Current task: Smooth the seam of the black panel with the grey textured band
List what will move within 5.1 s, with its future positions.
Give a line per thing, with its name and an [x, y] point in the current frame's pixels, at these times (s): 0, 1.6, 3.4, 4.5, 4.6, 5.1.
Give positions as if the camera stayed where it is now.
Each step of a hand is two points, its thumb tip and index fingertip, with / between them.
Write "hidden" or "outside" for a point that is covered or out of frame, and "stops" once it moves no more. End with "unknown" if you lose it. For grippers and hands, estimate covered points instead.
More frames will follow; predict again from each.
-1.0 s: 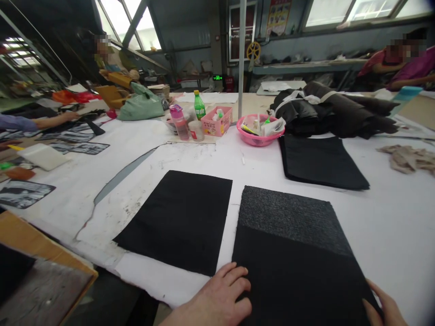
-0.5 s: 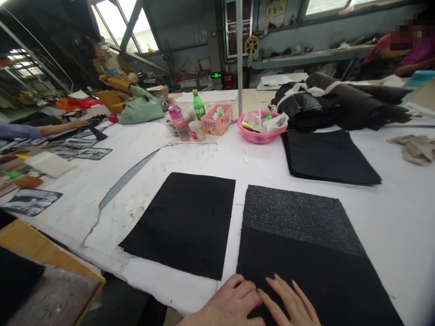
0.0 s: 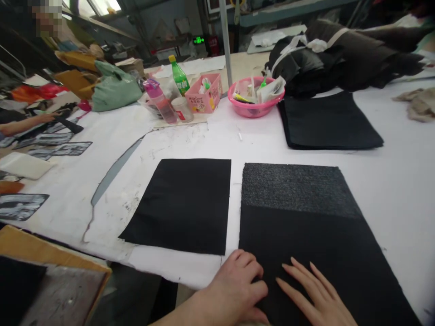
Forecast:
black panel with grey textured band: [309, 243] [305, 219] [307, 222] [305, 214] stops
left hand: [271, 324]/[262, 289] [253, 242]/[260, 237] [253, 212]/[249, 207] [248, 206]/[250, 208] stops

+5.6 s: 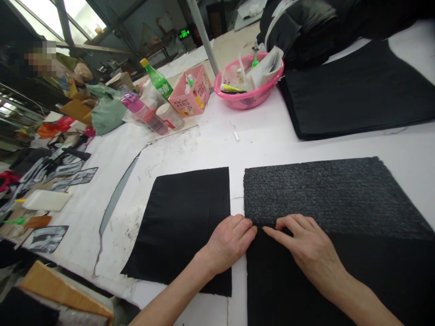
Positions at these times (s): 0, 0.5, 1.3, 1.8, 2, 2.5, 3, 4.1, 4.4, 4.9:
black panel with grey textured band: [333, 246] [333, 246] [340, 255] [341, 256] [340, 257] [344, 259] [348, 262] [351, 266] stops
left hand: [252, 234]/[257, 230] [253, 234]/[257, 229] [256, 242]/[263, 229] [252, 243]/[264, 228] [254, 243]/[266, 228] [260, 245]/[273, 230] [265, 245]/[279, 231] [284, 247]/[301, 233] [288, 246]/[308, 234] [297, 248]/[320, 236]
right hand: [282, 232]/[265, 228] [283, 235]/[265, 228] [281, 234]/[266, 229] [296, 235]/[279, 231] [297, 235]/[279, 230] [307, 235]/[289, 232] [318, 237]/[297, 233] [339, 245]/[315, 234] [353, 244]/[327, 236] [362, 246]/[335, 236]

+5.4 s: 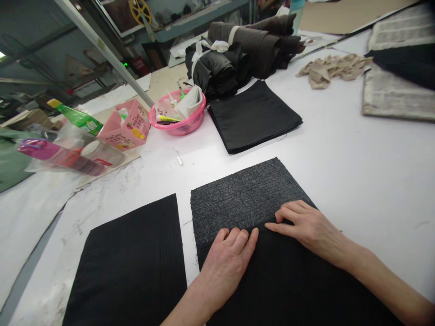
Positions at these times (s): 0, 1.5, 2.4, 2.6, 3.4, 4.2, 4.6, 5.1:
black panel with grey textured band: [271, 249] [272, 249] [272, 246] [270, 244] [267, 242] [264, 244] stops
left hand: [245, 249]/[258, 231] [261, 242]/[274, 226] [273, 238]/[284, 223] [273, 237]/[286, 222] [281, 233]/[292, 218] [287, 234]/[294, 219] [295, 231]/[298, 221] [296, 231]/[303, 216]
right hand: [280, 226]/[266, 226] [291, 222]/[278, 223] [303, 217]/[289, 218] [310, 214]/[295, 216] [313, 214]/[299, 214] [319, 213]/[303, 216] [320, 211]/[305, 215] [323, 210]/[311, 212]

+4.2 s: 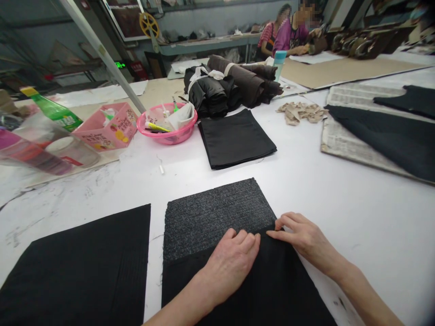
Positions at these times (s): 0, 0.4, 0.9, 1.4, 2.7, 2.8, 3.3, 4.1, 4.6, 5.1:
left hand: [253, 251]/[261, 236] [260, 248]/[264, 238] [261, 248]/[269, 234] [261, 248]/[270, 235] [267, 246]/[275, 232] [267, 246]/[276, 232] [270, 246]/[280, 231] [273, 244]/[281, 230] [274, 245]/[279, 232] [259, 252]/[266, 238]
right hand: [281, 231]/[269, 234] [282, 230]/[271, 233] [285, 229]/[276, 231] [288, 229]/[279, 231] [291, 228]/[284, 230] [291, 228]/[284, 231] [291, 228]/[282, 229] [294, 230]/[284, 227] [296, 238]/[282, 227] [302, 242]/[284, 226]

